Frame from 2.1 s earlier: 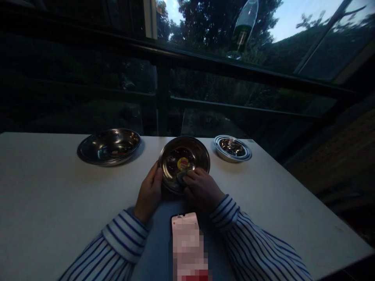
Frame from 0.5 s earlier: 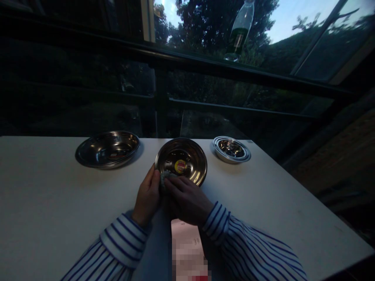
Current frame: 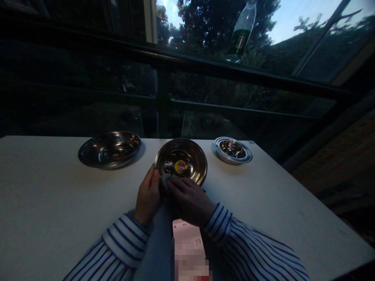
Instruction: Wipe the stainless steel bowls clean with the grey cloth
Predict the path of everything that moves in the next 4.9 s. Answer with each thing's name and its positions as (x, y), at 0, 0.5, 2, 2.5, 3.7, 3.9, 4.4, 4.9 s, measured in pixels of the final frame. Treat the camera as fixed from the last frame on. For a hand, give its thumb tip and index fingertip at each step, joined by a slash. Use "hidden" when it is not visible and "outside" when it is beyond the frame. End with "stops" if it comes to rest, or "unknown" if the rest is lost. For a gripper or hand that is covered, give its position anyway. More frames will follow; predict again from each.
grey cloth: (167, 180) (176, 179) (182, 176) (181, 178) (187, 175) (188, 173) (174, 178) (188, 172)
left hand: (158, 169)/(161, 161) (159, 167)/(163, 158) (165, 171)/(166, 159) (165, 170)/(167, 159) (168, 172)/(169, 159) (167, 172)/(168, 159) (168, 173)/(170, 162) (167, 173)/(166, 159)
right hand: (174, 204)/(165, 184) (186, 199)/(175, 181) (183, 188)/(182, 186) (184, 189)/(182, 188) (189, 184)/(190, 186) (190, 184)/(191, 185) (176, 189)/(168, 180) (191, 182)/(191, 181)

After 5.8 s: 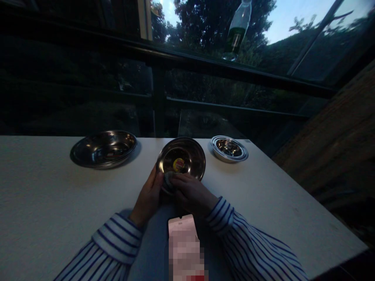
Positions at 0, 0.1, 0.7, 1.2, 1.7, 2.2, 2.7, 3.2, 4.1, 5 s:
grey cloth: (169, 179) (166, 179) (163, 178) (163, 181) (166, 179) (173, 178) (181, 170) (184, 170) (183, 170) (166, 179)
left hand: (163, 172)/(164, 159) (162, 171)/(164, 161) (157, 169)/(160, 160) (154, 167)/(159, 160) (159, 169)/(162, 159) (160, 169)/(162, 158) (159, 169)/(161, 157) (160, 170)/(162, 157) (160, 171)/(162, 158) (157, 169)/(162, 161)
right hand: (176, 191)/(167, 183) (174, 193)/(163, 180) (170, 199)/(160, 181) (173, 198)/(163, 185) (172, 192)/(164, 184) (177, 189)/(172, 182) (182, 181)/(182, 179) (185, 178)/(186, 177) (183, 181)/(183, 179) (172, 193)/(165, 184)

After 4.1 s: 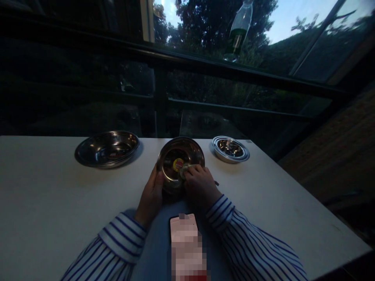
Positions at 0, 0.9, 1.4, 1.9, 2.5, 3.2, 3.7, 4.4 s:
grey cloth: (184, 170) (168, 179) (165, 180) (165, 180) (180, 176) (174, 178) (177, 177) (170, 176)
left hand: (162, 171)/(164, 158) (159, 169)/(164, 161) (160, 169)/(166, 161) (155, 167)/(162, 160) (157, 168)/(163, 160) (159, 168)/(164, 160) (159, 168)/(163, 160) (164, 170)/(168, 161)
right hand: (185, 181)/(184, 179) (173, 193)/(166, 184) (173, 197)/(164, 181) (172, 200)/(165, 182) (182, 187)/(179, 182) (179, 190)/(174, 182) (181, 189)/(177, 184) (176, 190)/(167, 178)

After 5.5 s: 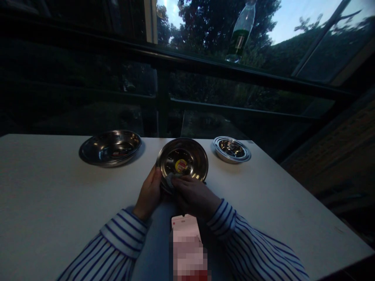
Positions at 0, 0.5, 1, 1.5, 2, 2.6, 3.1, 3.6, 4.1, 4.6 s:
grey cloth: (171, 180) (170, 178) (186, 173) (180, 178) (172, 179) (173, 179) (171, 174) (168, 163) (166, 163) (171, 179)
right hand: (177, 195)/(168, 184) (176, 192)/(166, 179) (189, 183)/(188, 182) (186, 186)/(184, 184) (177, 190)/(172, 184) (178, 190)/(173, 185) (174, 186)/(168, 176) (171, 174)/(166, 167) (169, 173)/(166, 168) (176, 187)/(173, 187)

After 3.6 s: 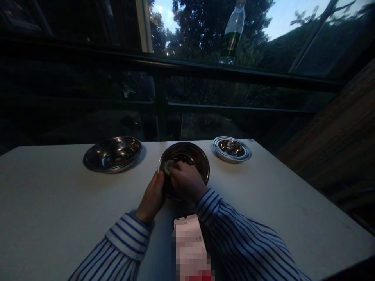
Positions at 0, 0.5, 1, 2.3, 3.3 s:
grey cloth: (169, 166) (167, 166) (173, 182) (174, 186) (179, 185)
left hand: (162, 171)/(168, 166) (161, 171)/(168, 167) (160, 170)/(169, 166) (159, 170)/(167, 166) (155, 167)/(166, 165)
right hand: (172, 177)/(168, 171) (170, 176)/(167, 171) (178, 189)/(175, 190) (182, 205)/(171, 185) (186, 201)/(177, 188)

